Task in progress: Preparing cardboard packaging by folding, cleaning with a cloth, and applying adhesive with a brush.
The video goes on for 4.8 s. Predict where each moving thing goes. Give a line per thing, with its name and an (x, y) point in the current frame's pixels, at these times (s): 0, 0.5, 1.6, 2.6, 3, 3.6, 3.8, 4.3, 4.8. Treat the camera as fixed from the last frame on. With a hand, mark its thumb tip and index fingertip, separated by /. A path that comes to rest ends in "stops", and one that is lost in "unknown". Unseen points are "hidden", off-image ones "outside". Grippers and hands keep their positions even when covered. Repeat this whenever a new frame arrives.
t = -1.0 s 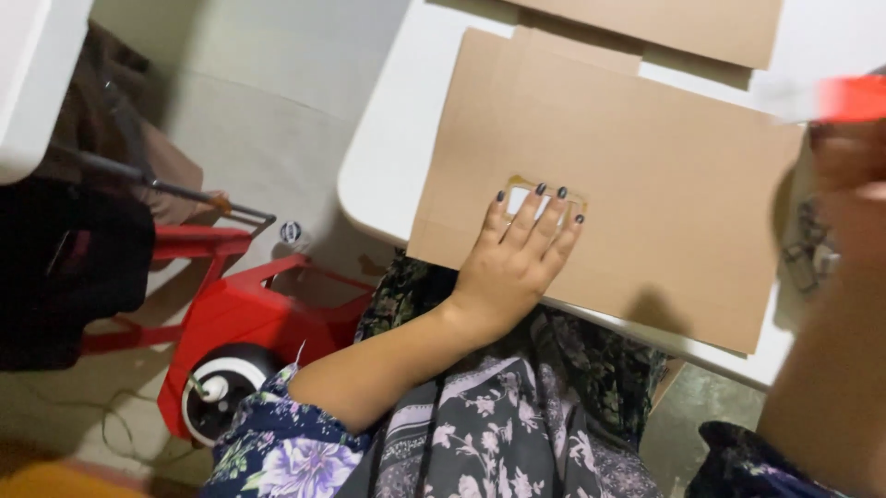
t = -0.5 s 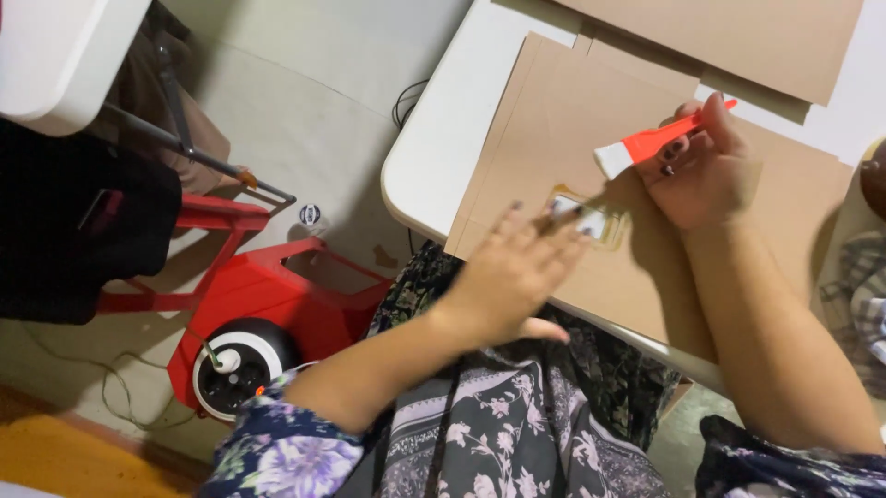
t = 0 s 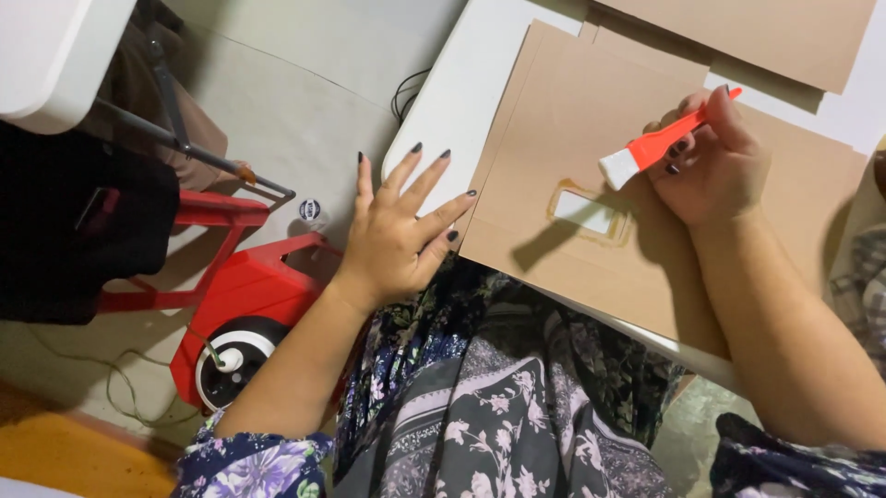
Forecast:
orange brush with white bristles: (667, 138) (664, 135) (642, 131) (524, 144) (523, 148) (548, 97) (527, 124) outside outside
left hand: (449, 235)/(474, 200) (512, 266)/(506, 206) (562, 263)/(586, 241) (566, 253)/(575, 240) (570, 246)/(570, 236) (563, 257)/(573, 242) (563, 261)/(577, 243) (561, 261)/(580, 247) (569, 258)/(580, 248)
right hand: (721, 90)/(692, 119) (720, 87)/(691, 111) (700, 83)/(666, 111) (528, 106)/(512, 139) (530, 109)/(517, 140) (556, 64)/(542, 89) (540, 78)/(527, 104) outside outside

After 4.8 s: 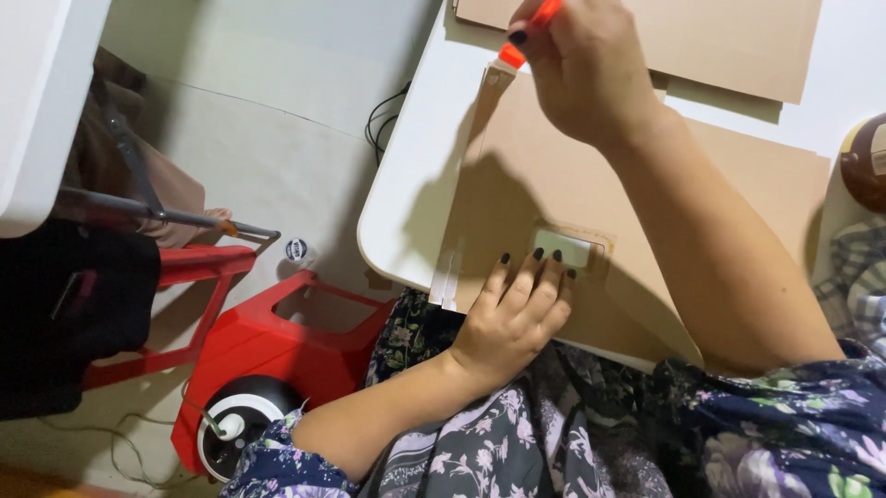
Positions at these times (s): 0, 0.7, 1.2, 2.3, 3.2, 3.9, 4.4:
orange brush with white bristles: (537, 22) (535, 27) (501, 130) (509, 206) (482, 193) (476, 271) (536, 109)
left hand: (558, 300)/(567, 288) (560, 299)/(565, 288) (551, 298)/(565, 286) (560, 299)/(558, 285) (558, 292)/(565, 282) (496, 291)/(524, 277) (554, 300)/(569, 287)
right hand: (530, 25)/(528, 36) (534, 19)/(533, 37) (503, 119)/(501, 137) (499, 200)/(491, 205) (479, 165)/(480, 182) (471, 288)/(471, 269) (535, 88)/(532, 98)

